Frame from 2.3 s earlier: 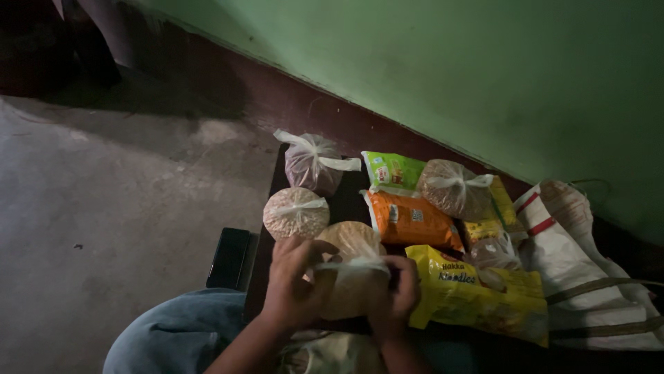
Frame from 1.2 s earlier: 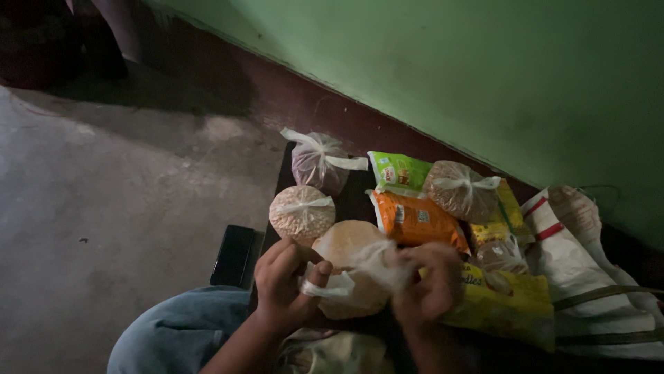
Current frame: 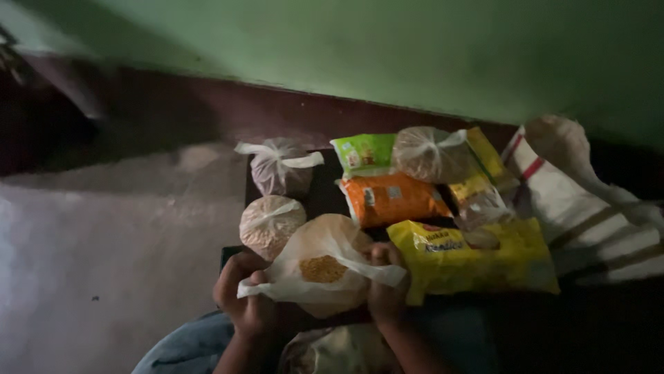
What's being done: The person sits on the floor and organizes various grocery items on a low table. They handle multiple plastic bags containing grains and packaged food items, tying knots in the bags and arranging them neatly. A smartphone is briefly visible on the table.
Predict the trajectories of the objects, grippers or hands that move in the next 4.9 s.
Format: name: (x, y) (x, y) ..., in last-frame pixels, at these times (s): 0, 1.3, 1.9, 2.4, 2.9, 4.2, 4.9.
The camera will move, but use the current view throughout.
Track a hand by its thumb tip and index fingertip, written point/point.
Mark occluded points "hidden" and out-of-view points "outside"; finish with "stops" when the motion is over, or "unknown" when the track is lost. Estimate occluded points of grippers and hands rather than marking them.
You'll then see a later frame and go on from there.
plastic bag of yellow lentils: (326, 268) (347, 252) (347, 261) (344, 265) (342, 272) (340, 264) (341, 271)
left hand: (256, 272)/(263, 272) (317, 225)/(334, 229) (338, 304)/(351, 250) (335, 280)/(341, 263) (327, 251)/(338, 265) (271, 257)/(279, 268) (328, 248)/(334, 251)
right hand: (378, 250)/(370, 256) (362, 205)/(345, 203) (374, 210)/(365, 217) (374, 201)/(357, 202) (345, 236)/(334, 234) (406, 218)/(404, 247) (368, 230)/(363, 237)

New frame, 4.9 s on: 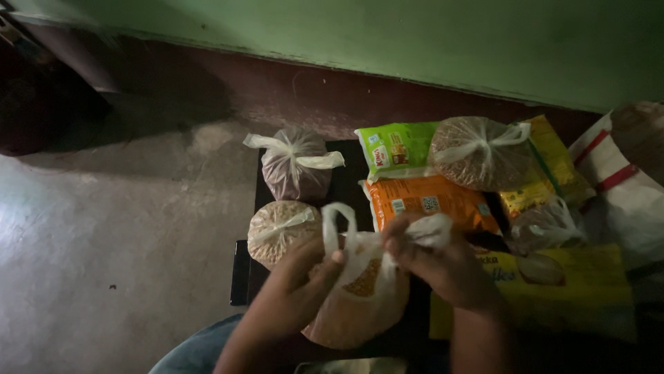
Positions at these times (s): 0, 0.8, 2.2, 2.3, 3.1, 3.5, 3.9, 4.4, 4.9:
plastic bag of yellow lentils: (358, 293) (365, 283) (372, 285) (374, 286) (365, 286) (363, 289) (369, 277) (361, 278) (356, 282)
left hand: (343, 261)/(350, 261) (302, 225)/(323, 250) (304, 253)/(317, 242) (296, 248)/(311, 251) (340, 282)/(328, 220) (335, 261)/(345, 254) (330, 263)/(337, 262) (307, 247)/(316, 257) (291, 242)/(306, 237)
right hand: (396, 244)/(388, 249) (413, 256)/(404, 264) (429, 244)/(417, 248) (436, 243)/(423, 251) (405, 277)/(397, 230) (386, 251)/(388, 249) (414, 250)/(409, 258) (407, 229)/(401, 241) (398, 235)/(405, 251)

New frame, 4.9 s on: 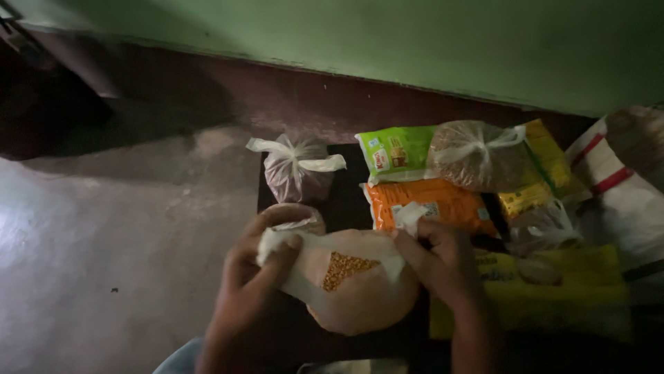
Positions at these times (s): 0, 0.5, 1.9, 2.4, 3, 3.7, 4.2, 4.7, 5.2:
plastic bag of yellow lentils: (359, 283) (374, 287) (366, 300) (367, 295) (360, 291) (365, 299) (361, 290) (360, 294) (354, 295)
left hand: (295, 243)/(310, 238) (333, 233)/(354, 243) (349, 243)/(364, 247) (358, 250)/(372, 246) (349, 246)/(343, 213) (356, 265)/(358, 234) (346, 245)/(366, 248) (346, 242)/(364, 251) (362, 263)/(359, 231)
right hand: (400, 237)/(406, 253) (408, 219)/(401, 232) (369, 247)/(360, 232) (375, 239)/(374, 237) (361, 262)/(356, 245) (384, 258)/(371, 269) (364, 261)/(359, 246) (372, 264)/(373, 248) (358, 286)/(359, 262)

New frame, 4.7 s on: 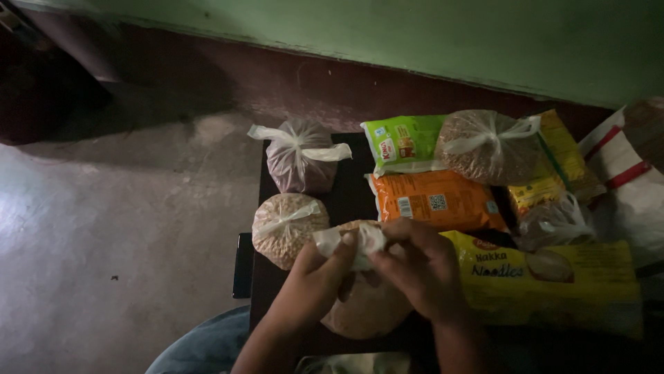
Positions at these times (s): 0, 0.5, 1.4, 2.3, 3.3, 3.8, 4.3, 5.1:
plastic bag of yellow lentils: (363, 291) (365, 291) (370, 288) (425, 317) (369, 350) (365, 317) (357, 324) (389, 357)
left hand: (349, 237)/(368, 245) (366, 259)/(363, 226) (348, 279)/(356, 252) (328, 273)/(346, 269) (339, 278)/(362, 263) (313, 270)/(325, 277) (307, 271)/(317, 281) (333, 278)/(324, 267)
right hand: (377, 260)/(378, 244) (362, 282)/(363, 258) (380, 240)/(375, 249) (392, 235)/(379, 242) (439, 251)/(424, 247) (468, 217)/(449, 215) (464, 217)/(447, 213) (397, 295)/(405, 264)

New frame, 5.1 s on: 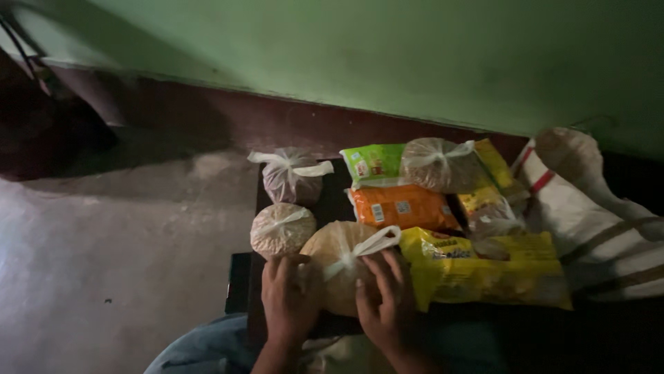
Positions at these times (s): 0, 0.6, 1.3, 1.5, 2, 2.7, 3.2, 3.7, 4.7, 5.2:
plastic bag of yellow lentils: (343, 267) (344, 270) (335, 288) stops
plastic bag of brown grains: (440, 165) (431, 163) (380, 179) (339, 253) (345, 257) (346, 268) (340, 268) (344, 267) (343, 254) (345, 244)
left hand: (313, 270)/(306, 261) (312, 273)/(303, 259) (295, 268)/(288, 257) (289, 267)/(279, 256) (346, 283)/(341, 243) (310, 267)/(309, 255) (327, 276)/(328, 252) (297, 286)/(304, 271) (278, 237)/(296, 227) (311, 246)/(313, 235)
right hand: (363, 284)/(369, 259) (438, 169)/(448, 153) (414, 178)/(416, 164) (368, 240)/(364, 225) (362, 264)/(366, 248) (394, 247)/(394, 246) (368, 258)/(372, 247) (432, 228)/(432, 225) (440, 212)/(412, 211) (403, 231)/(398, 220)

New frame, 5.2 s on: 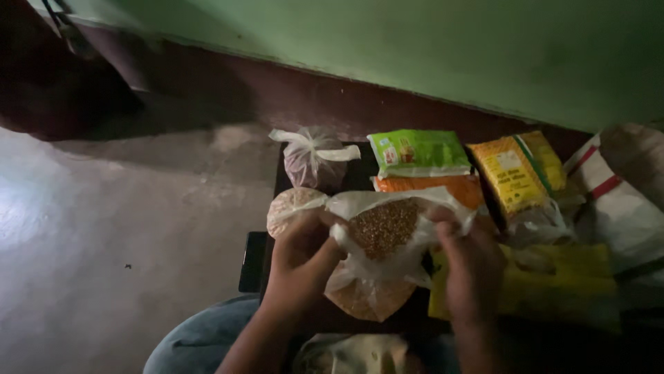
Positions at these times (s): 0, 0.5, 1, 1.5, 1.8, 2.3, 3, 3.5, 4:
plastic bag of brown grains: (382, 235) (380, 225) (374, 220) (371, 218) (368, 222) (361, 240) (363, 244) (359, 252) (360, 241)
left hand: (344, 234)/(347, 222) (362, 245)/(348, 199) (348, 180)/(347, 171) (322, 196)/(330, 189) (320, 211)/(329, 204) (323, 205)/(340, 198) (313, 211)/(329, 215) (337, 227)/(340, 208) (366, 241)/(376, 224)
right hand: (447, 225)/(440, 213) (412, 248)/(420, 241) (411, 192)/(400, 176) (401, 217)/(415, 183) (401, 208)/(382, 212) (397, 214)/(383, 223) (393, 218)/(378, 219) (374, 237)/(367, 227) (363, 245)/(363, 233)

